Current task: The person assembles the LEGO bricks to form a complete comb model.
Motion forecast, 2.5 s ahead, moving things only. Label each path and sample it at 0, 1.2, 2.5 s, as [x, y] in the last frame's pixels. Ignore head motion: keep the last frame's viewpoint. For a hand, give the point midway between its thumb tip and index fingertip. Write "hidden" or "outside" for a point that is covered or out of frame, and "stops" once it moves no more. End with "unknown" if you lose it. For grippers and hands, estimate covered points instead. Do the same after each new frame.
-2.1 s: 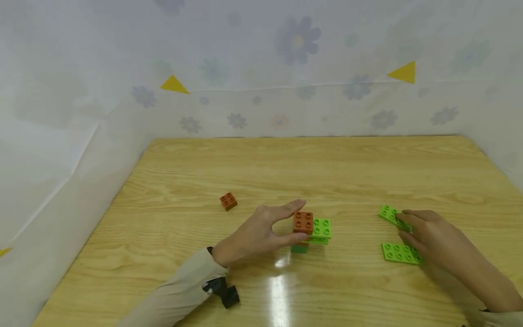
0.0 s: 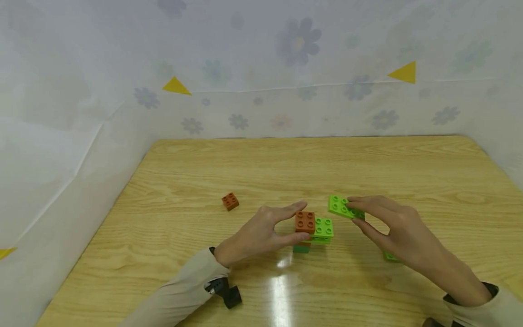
lime green 2x4 plate: [346, 208] [320, 219] hidden
right hand: [354, 215] [328, 228] unknown

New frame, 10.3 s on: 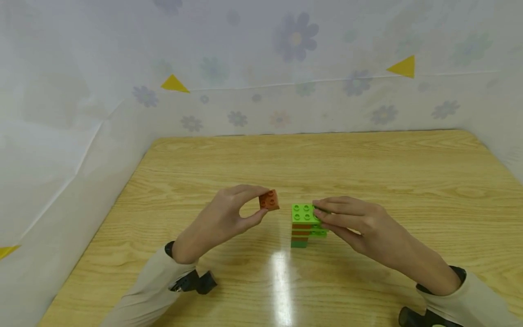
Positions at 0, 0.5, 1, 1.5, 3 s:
brown 2x2 brick: [269, 200] [271, 201] [280, 201] [297, 206] hidden
left hand: [271, 203] [274, 202] [282, 201] [296, 211] unknown

